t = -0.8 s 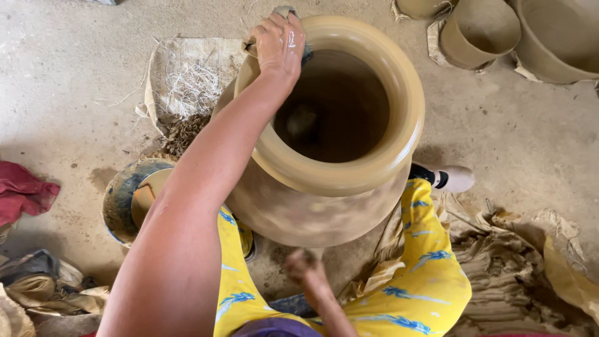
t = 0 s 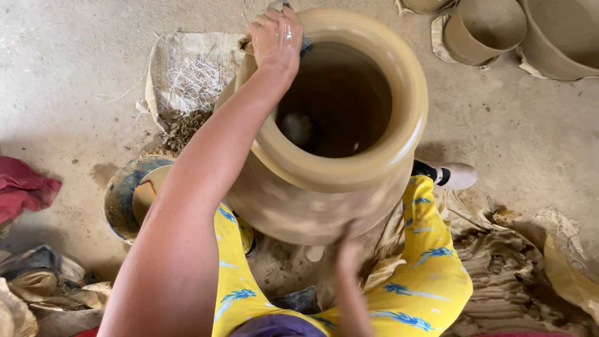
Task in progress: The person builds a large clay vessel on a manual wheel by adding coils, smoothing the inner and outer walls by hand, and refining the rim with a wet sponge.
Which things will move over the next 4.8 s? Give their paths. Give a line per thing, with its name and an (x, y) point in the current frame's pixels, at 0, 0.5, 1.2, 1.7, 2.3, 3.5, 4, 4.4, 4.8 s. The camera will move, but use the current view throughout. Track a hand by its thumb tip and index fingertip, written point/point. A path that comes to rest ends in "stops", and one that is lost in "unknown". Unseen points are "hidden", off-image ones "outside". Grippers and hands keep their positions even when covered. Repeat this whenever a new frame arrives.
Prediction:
large clay vessel: (332, 101) (328, 107) (330, 104) (333, 106) (335, 104) (339, 105) (339, 100) (339, 101) (349, 98)
dark blue wet sponge cloth: (295, 36) (297, 42) (291, 41) (288, 44) (292, 40) (283, 45) (285, 41) stops
left hand: (279, 40)/(275, 23) (280, 45)/(275, 19) (274, 39)/(267, 20) (274, 54)/(265, 29) (272, 51)/(266, 30) (270, 56)/(262, 41) (272, 45)/(262, 33) (271, 53)/(261, 38) (277, 46)/(266, 41)
right hand: (354, 219)/(347, 225) (414, 125)/(418, 117) (339, 230)/(340, 214) (393, 189)/(392, 192) (410, 138)/(422, 134) (418, 144)/(412, 150) (341, 245)/(331, 227) (412, 137)/(404, 140) (325, 226)/(321, 228)

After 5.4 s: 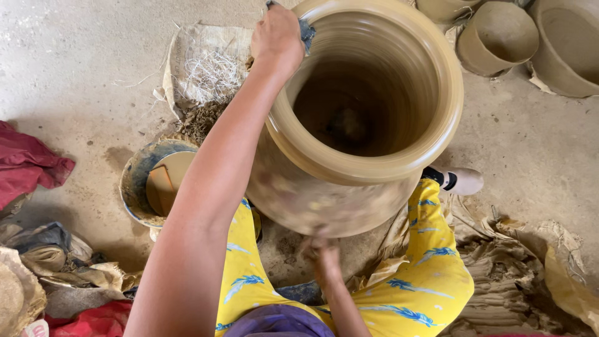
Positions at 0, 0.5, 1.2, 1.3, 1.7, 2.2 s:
dark blue wet sponge cloth: (300, 31) (291, 30) (292, 26) (291, 28) (292, 22) (290, 21)
right hand: (332, 225)/(324, 227) (429, 142)/(432, 154) (439, 130)/(443, 126) (437, 141)/(433, 147) (303, 241)/(302, 235) (431, 137)/(425, 148)

